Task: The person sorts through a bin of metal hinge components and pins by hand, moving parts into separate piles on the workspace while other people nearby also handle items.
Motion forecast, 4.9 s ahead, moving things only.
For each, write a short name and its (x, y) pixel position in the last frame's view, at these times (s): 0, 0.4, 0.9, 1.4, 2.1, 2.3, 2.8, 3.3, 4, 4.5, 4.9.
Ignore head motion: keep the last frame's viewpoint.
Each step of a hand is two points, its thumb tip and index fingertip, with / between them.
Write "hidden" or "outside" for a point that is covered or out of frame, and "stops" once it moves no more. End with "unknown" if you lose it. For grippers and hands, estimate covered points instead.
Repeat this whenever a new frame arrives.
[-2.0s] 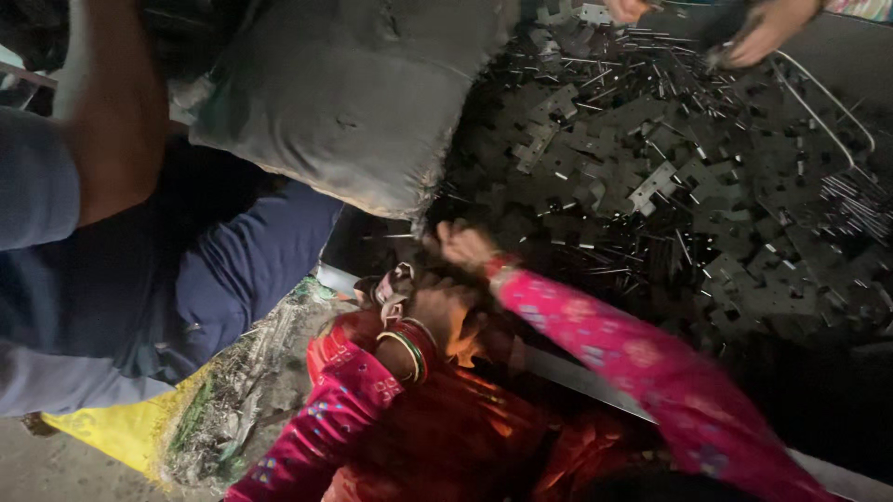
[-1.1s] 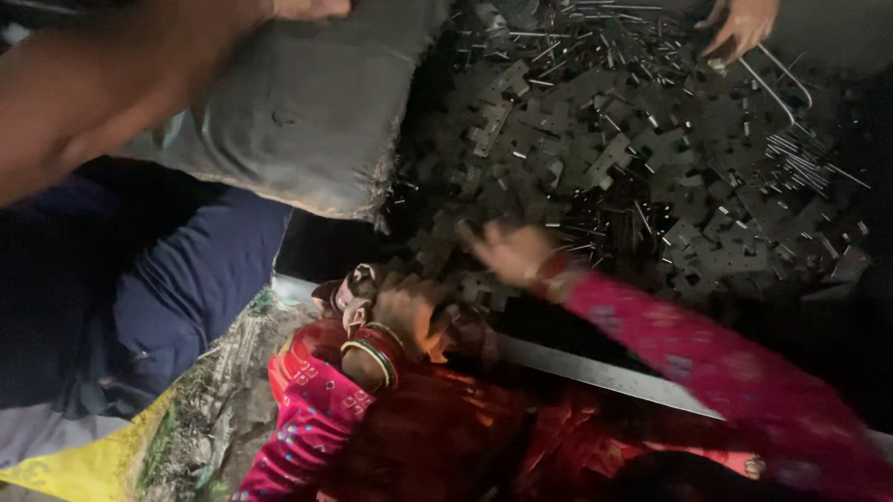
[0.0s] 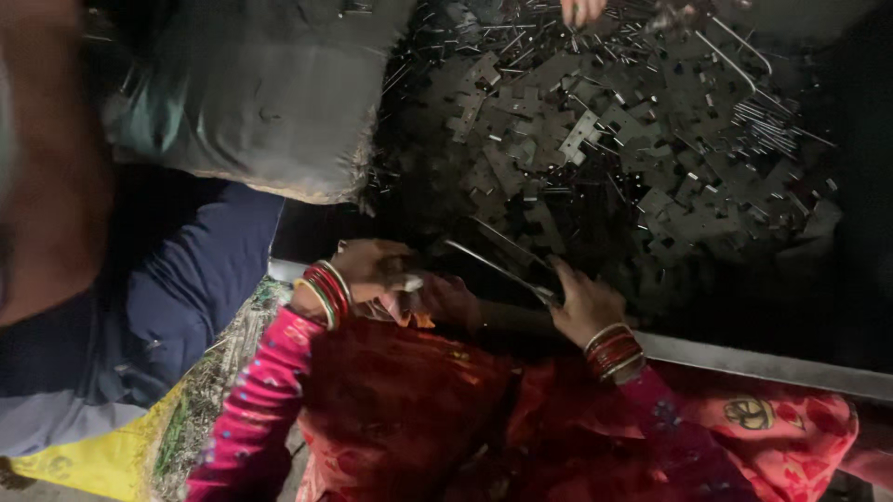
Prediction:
pinkish cloth rag: (426, 300) (414, 308) hidden hidden (456, 316) stops
bent U-shaped wire tool: (502, 261) (544, 201) (378, 260) (379, 268) (521, 251) (536, 249) (700, 226) (797, 265) stops
grey steel hinge leaf: hidden hidden hidden hidden hidden hidden hidden hidden (560, 224) (558, 188) (594, 213)
dark steel hinge leaf: hidden hidden hidden hidden hidden hidden hidden hidden (782, 284) (560, 283) (645, 279)
left hand: (416, 278)/(410, 248) (385, 289)/(389, 266) (216, 187)/(225, 177) (318, 316)/(324, 304) (363, 327)/(372, 308) (363, 328)/(370, 312) (438, 259)/(436, 239) (509, 250)/(513, 235) (542, 225)/(534, 224) (541, 160)/(546, 153) (592, 201)/(590, 184)
right hand: (545, 299)/(553, 257) (544, 250)/(563, 229) (416, 310)/(438, 276) (408, 316)/(430, 285) (533, 302)/(559, 276) (544, 295)/(566, 264) (674, 263)/(736, 241) (657, 285)/(690, 272) (854, 289)/(787, 256) (549, 306)/(558, 276) (663, 253)/(630, 248)

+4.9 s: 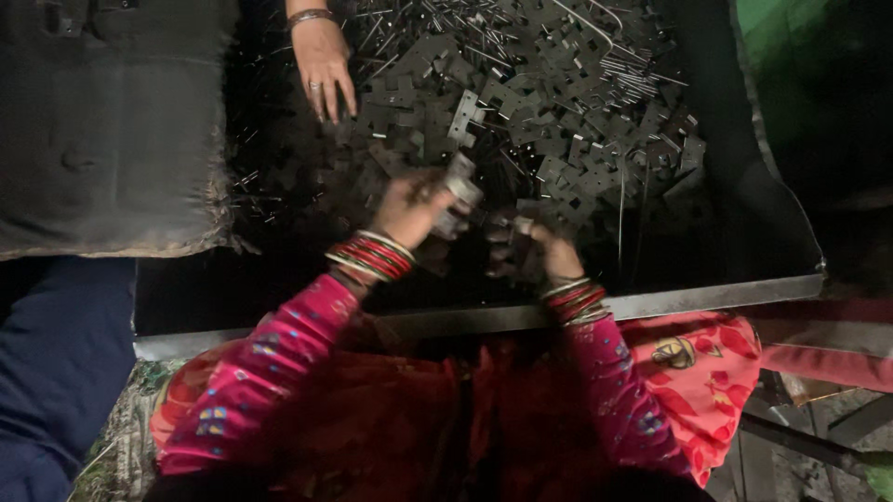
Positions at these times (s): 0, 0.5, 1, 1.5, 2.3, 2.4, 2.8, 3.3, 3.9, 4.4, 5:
grey steel hinge leaf: (455, 195) (253, 157) (82, 124) stops
dark steel hinge leaf: (519, 244) (314, 193) (45, 126) stops
shiny steel hinge leaf: hidden hidden hidden hidden (412, 221) (425, 200) (413, 145) (419, 171) (409, 162) (415, 166) hidden
dark steel hinge leaf: hidden hidden hidden hidden (524, 209) (497, 203) (499, 199) (533, 209) (487, 178) (530, 205) hidden
left hand: (459, 184)/(454, 169) (216, 133)/(192, 137) (356, 200)/(355, 203) (442, 248)/(425, 254) (425, 216)/(425, 208) (408, 197)/(414, 186) (401, 153)/(399, 130) (410, 175)/(418, 159) (408, 155)/(407, 155) (419, 164)/(416, 158) (85, 115)/(80, 122)
right hand: (533, 217)/(506, 220) (495, 260)/(516, 237) (513, 259)/(530, 233) (510, 262)/(531, 227) (541, 177)/(514, 182) (510, 173)/(490, 178) (527, 172)/(492, 173) (564, 215)/(529, 213) (464, 187)/(475, 188) (538, 178)/(527, 186) (497, 239)/(501, 206)

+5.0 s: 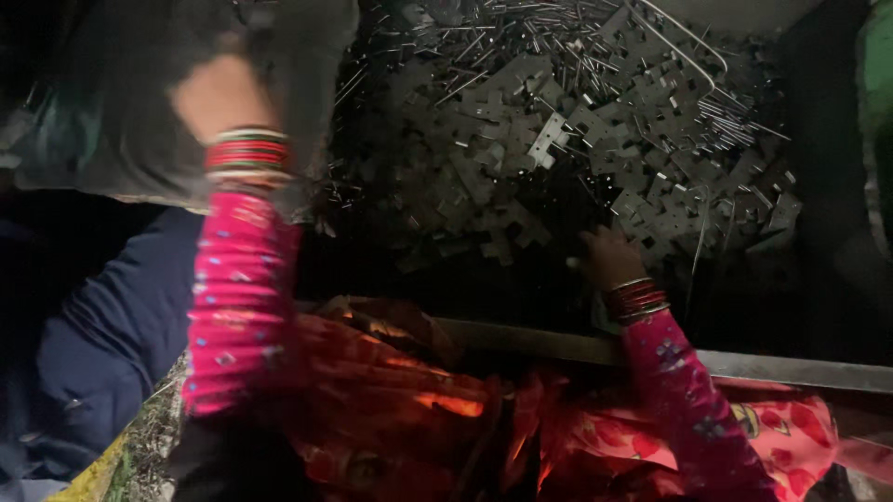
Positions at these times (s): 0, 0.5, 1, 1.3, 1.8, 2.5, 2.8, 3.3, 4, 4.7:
grey steel hinge leaf: hidden hidden hidden (517, 175) (500, 177) (511, 166) (376, 61) (520, 219) (224, 67) hidden
dark steel hinge leaf: hidden hidden (656, 237) (581, 184) (668, 195) (502, 161) (369, 60) hidden hidden hidden
left hand: (247, 84)/(241, 89) (417, 152)/(408, 144) (511, 229)/(509, 231) (522, 168)/(523, 157) (515, 168)/(512, 151) (501, 191)/(499, 170) (370, 95)/(355, 81) (501, 239)/(520, 210) (236, 51)/(239, 81) (509, 267)/(508, 265)
right hand: (571, 263)/(582, 232) (575, 255)/(576, 231) (689, 211)/(672, 201) (568, 188)/(583, 190) (661, 189)/(665, 183) (581, 264)/(609, 263) (617, 275)/(638, 250) (667, 229)/(641, 232) (563, 233)/(576, 218) (570, 242)/(572, 218)

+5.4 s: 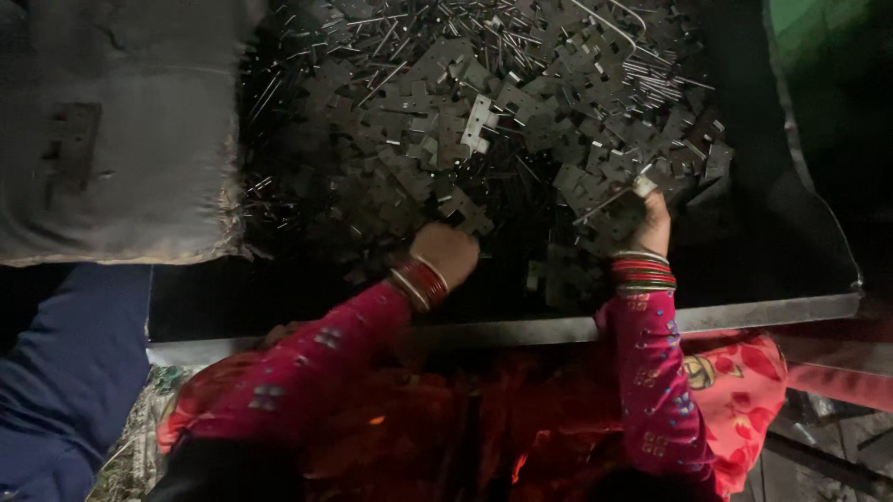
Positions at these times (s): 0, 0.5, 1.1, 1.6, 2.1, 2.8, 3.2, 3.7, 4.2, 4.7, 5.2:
rusty brown hinge leaf: hidden (470, 198) (281, 158) (113, 123) (113, 123) (113, 123) hidden hidden hidden hidden hidden
dark steel hinge leaf: (621, 216) (545, 250) (331, 192) (89, 127) (89, 127) (89, 127) hidden hidden hidden hidden hidden
rusty brown hinge leaf: hidden hidden hidden hidden hidden (444, 205) (448, 175) (466, 190) (299, 163) (112, 133) (112, 133)
dark steel hinge leaf: hidden hidden hidden hidden hidden (488, 213) (610, 195) (501, 234) (331, 194) (89, 137) (89, 137)
left hand: (462, 254)/(456, 258) (473, 192)/(453, 160) (226, 119)/(218, 115) (324, 147)/(318, 152) (435, 259)/(434, 251) (428, 157)/(450, 188) (443, 168)/(446, 154) (459, 221)/(454, 204) (88, 106)/(71, 98) (450, 244)/(459, 216) (474, 240)/(487, 232)
right hand: (649, 184)/(629, 184) (558, 229)/(534, 225) (528, 250)/(551, 229) (533, 253)/(551, 220) (528, 252)/(547, 220) (492, 219)/(509, 214) (603, 186)/(589, 178) (498, 241)/(494, 217) (521, 282)/(528, 249) (571, 242)/(573, 206) (533, 242)/(525, 222)

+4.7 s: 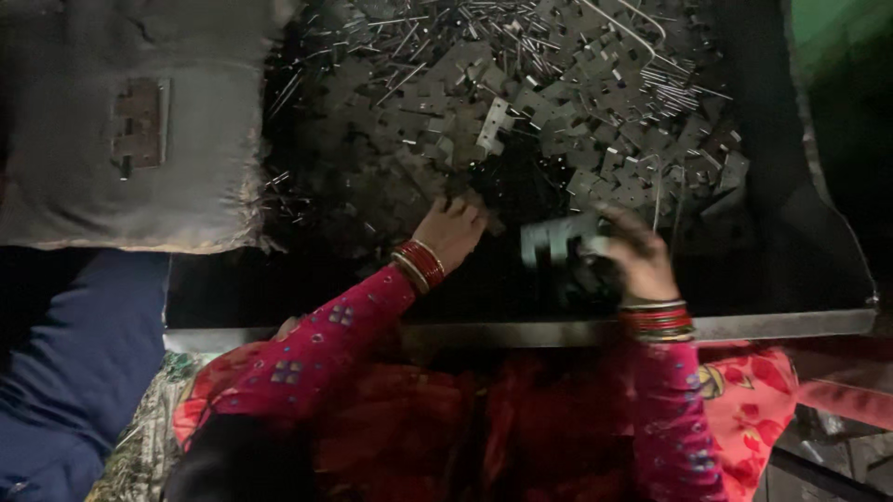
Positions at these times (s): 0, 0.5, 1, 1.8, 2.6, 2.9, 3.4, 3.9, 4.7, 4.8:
bright silver hinge leaf: hidden hidden (493, 170) (530, 203) (229, 147) (93, 122) stops
grey steel hinge leaf: (561, 240) (567, 228) (480, 280) (531, 251) hidden hidden hidden hidden hidden hidden
grey steel hinge leaf: hidden hidden hidden hidden hidden hidden (422, 159) (450, 167) (469, 171) (380, 123)
left hand: (467, 246)/(476, 218) (490, 242)/(504, 235) (451, 141)/(448, 127) (485, 235)/(486, 204) (89, 97)/(40, 65) (368, 146)/(363, 146) (437, 194)/(440, 175) (429, 128)/(431, 122) (462, 192)/(456, 177) (387, 140)/(375, 119)
right hand: (589, 248)/(593, 213) (551, 247)/(544, 226) (487, 299)/(488, 279) (524, 269)/(524, 243) (593, 262)/(597, 234) (596, 248)/(587, 230) (496, 260)/(508, 243) (483, 269)/(484, 257) (545, 241)/(549, 223) (567, 237)/(598, 222)

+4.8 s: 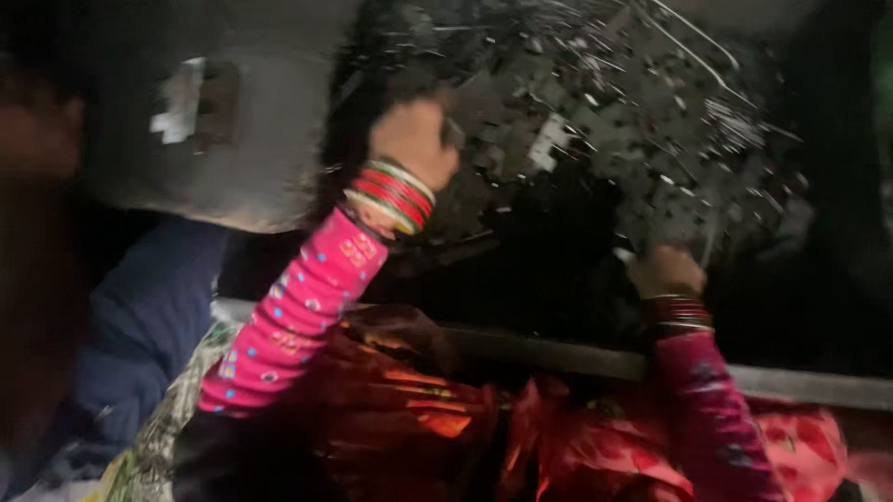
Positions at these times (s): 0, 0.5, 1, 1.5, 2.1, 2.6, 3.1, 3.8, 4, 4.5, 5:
grey steel hinge leaf: (446, 119) (303, 112) (162, 105) hidden hidden hidden hidden hidden hidden hidden hidden
grey steel hinge leaf: hidden hidden hidden (489, 154) (492, 104) (561, 246) (464, 150) (235, 104) stops
grey steel hinge leaf: hidden hidden (648, 226) (529, 258) (493, 277) (569, 251) hidden hidden hidden hidden hidden
dark steel hinge leaf: hidden hidden hidden hidden hidden hidden hidden hidden (692, 248) (506, 283) (514, 288)
left hand: (449, 136)/(441, 115) (153, 62)/(109, 34) (479, 198)/(473, 195) (491, 193)/(506, 174) (446, 121)/(470, 86) (569, 278)/(568, 230) (459, 187)/(457, 170) (453, 162)/(442, 163) (474, 208)/(470, 214) (470, 203)/(468, 209) (461, 196)/(458, 201)
right hand: (617, 256)/(652, 245) (637, 255)/(678, 231) (703, 255)/(700, 228) (515, 268)/(520, 253) (511, 296)/(505, 281) (585, 253)/(559, 241) (619, 235)/(644, 216) (661, 213)/(657, 204) (758, 225)/(695, 210) (519, 286)/(519, 278) (522, 299)/(522, 283)

